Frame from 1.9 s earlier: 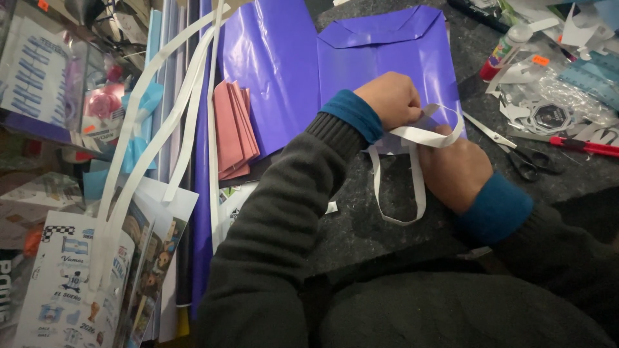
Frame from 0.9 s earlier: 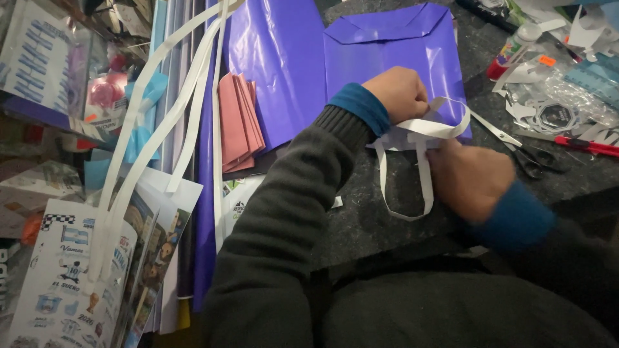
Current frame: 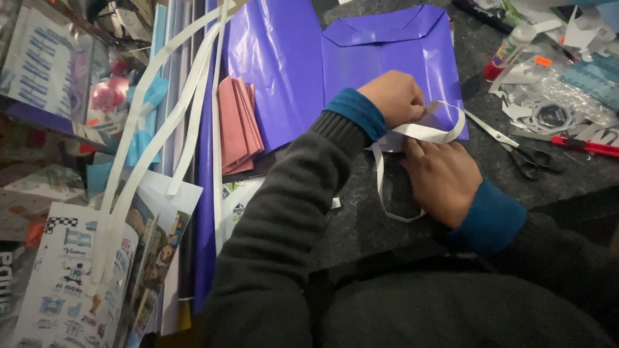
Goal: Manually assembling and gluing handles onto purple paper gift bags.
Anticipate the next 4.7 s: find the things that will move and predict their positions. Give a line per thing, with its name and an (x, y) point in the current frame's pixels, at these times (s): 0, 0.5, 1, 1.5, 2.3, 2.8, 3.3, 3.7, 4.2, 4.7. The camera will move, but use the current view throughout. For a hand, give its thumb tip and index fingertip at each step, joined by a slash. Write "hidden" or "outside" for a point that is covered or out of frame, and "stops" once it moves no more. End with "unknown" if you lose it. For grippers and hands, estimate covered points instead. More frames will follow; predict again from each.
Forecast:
purple gift bag with white handles: (392, 71) (394, 70) (389, 75) (388, 79) (383, 80) stops
left hand: (421, 109)/(422, 109) (419, 110)/(423, 108) (418, 117)/(415, 116) (376, 136)/(403, 117) (339, 185)/(364, 147) (368, 89)/(379, 109) (371, 92)/(385, 106) (366, 40)/(372, 27) (379, 43)/(375, 13) (382, 47)/(372, 16)
right hand: (405, 162)/(408, 145) (418, 180)/(420, 153) (402, 180)/(421, 159) (451, 148)/(435, 130) (452, 147)/(412, 132) (388, 100)/(393, 126) (389, 90)/(398, 121) (397, 42)/(394, 37) (383, 38)/(384, 12) (380, 40)/outside

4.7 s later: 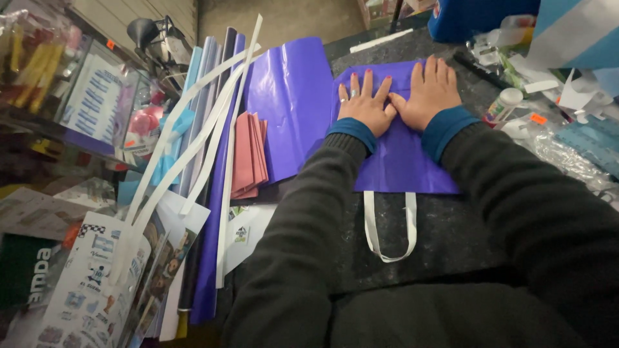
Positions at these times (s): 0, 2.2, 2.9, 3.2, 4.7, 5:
purple gift bag with white handles: (399, 130) (387, 77) (386, 90) (384, 89) (386, 138) (390, 138)
left hand: (394, 105)/(387, 76) (311, 171)/(313, 139) (304, 169)/(316, 136) (298, 161)/(311, 133) (338, 176)/(356, 167) (356, 186)/(368, 178)

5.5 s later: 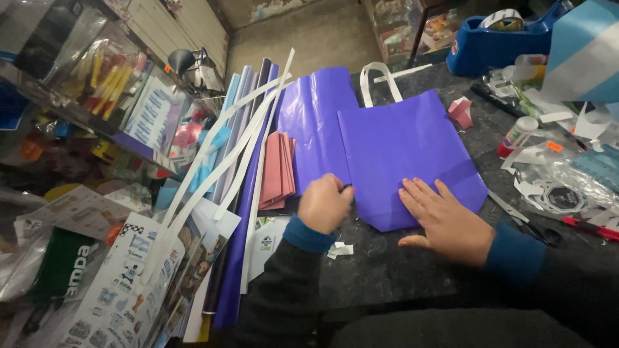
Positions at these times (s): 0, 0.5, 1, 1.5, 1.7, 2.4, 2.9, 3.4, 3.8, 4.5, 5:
small white paper scrap: (340, 250) (340, 250) (340, 250) (340, 250) (340, 250) (340, 250) (340, 250) (340, 250) (340, 250) (345, 247) (369, 240)
left hand: (355, 188)/(347, 191) (407, 201)/(383, 162) (399, 142)/(354, 119) (391, 145)/(355, 117) (408, 207)/(385, 168) (417, 260)/(398, 195) (417, 258)/(398, 193) (407, 245)/(384, 182) (317, 194)/(320, 184) (335, 251)/(338, 243) (373, 245)/(372, 241)
right hand: (403, 242)/(403, 190) (401, 254)/(399, 196) (400, 251)/(400, 195) (400, 251)/(400, 194) (402, 249)/(400, 194) (403, 174)/(424, 140) (394, 126)/(423, 97) (410, 98)/(434, 81) (428, 183)/(426, 155) (409, 254)/(400, 225) (383, 277)/(366, 243)

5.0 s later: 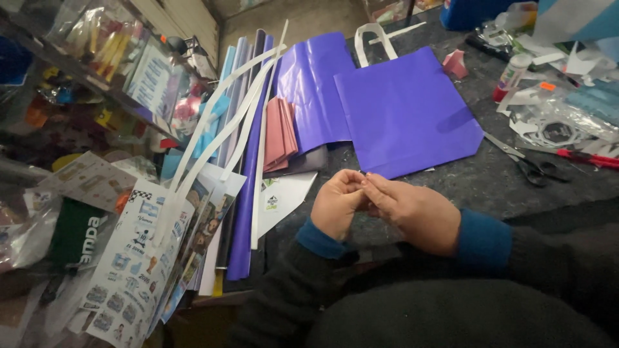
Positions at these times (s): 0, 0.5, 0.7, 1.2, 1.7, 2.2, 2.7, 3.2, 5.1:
small white paper scrap: (365, 180) hidden hidden hidden hidden hidden (376, 174) (391, 145) hidden
left hand: (369, 186)/(369, 183) (387, 175)/(392, 171) (395, 173)/(407, 169) (410, 169)/(433, 164) (416, 172)/(430, 173) (364, 165)/(374, 166) (366, 164)/(376, 161) (385, 140)/(398, 139) (376, 135)/(356, 122)
right hand: (380, 213)/(362, 180) (408, 196)/(386, 167) (422, 182)/(404, 164) (429, 181)/(410, 163) (417, 193)/(387, 155) (374, 183)/(352, 153) (395, 167)/(373, 157) (399, 143)/(395, 135) unknown

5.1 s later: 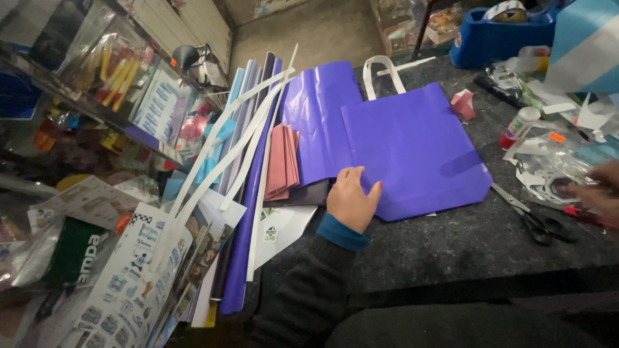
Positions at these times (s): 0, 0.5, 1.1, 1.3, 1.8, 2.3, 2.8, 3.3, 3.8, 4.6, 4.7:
purple gift bag with white handles: (414, 153) (413, 153) (428, 144) (437, 135) (441, 116) (328, 132) (219, 179) (230, 179) (233, 178) (232, 179) (236, 186)
folded glossy purple paper sheet: (320, 120) (320, 120) (320, 120) (320, 120) (320, 120) (319, 123) (317, 125) (320, 123) (318, 116) (390, 114) (399, 145)
left hand: (379, 184)/(359, 169) (376, 183)/(347, 165) (376, 179)/(349, 161) (378, 181)/(353, 161) (374, 173)/(368, 159) (278, 160)/(261, 134) (175, 192)/(171, 186) (181, 197)/(164, 183) (185, 196)/(166, 183) (184, 199)/(159, 188) (192, 203)/(155, 189)

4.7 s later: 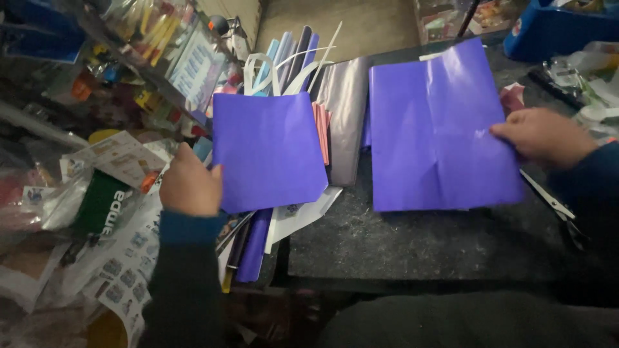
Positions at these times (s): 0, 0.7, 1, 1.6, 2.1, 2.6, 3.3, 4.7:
folded glossy purple paper sheet: (440, 132) (444, 147) (446, 145) (444, 140) (443, 134) (446, 138) (446, 139) (451, 131)
left hand: (225, 163)/(190, 144) (438, 240)/(437, 187) (433, 240)/(434, 186) (384, 216)/(393, 181) (390, 175)/(379, 173) (388, 192)/(394, 183) (387, 199)/(401, 191) (488, 227)/(474, 171)
right hand: (496, 135)/(503, 132) (518, 184)/(498, 160) (516, 196)/(490, 172) (518, 191)/(502, 180) (515, 180)/(510, 172) (528, 185)/(514, 180) (515, 196)/(495, 188) (507, 180)/(530, 179)

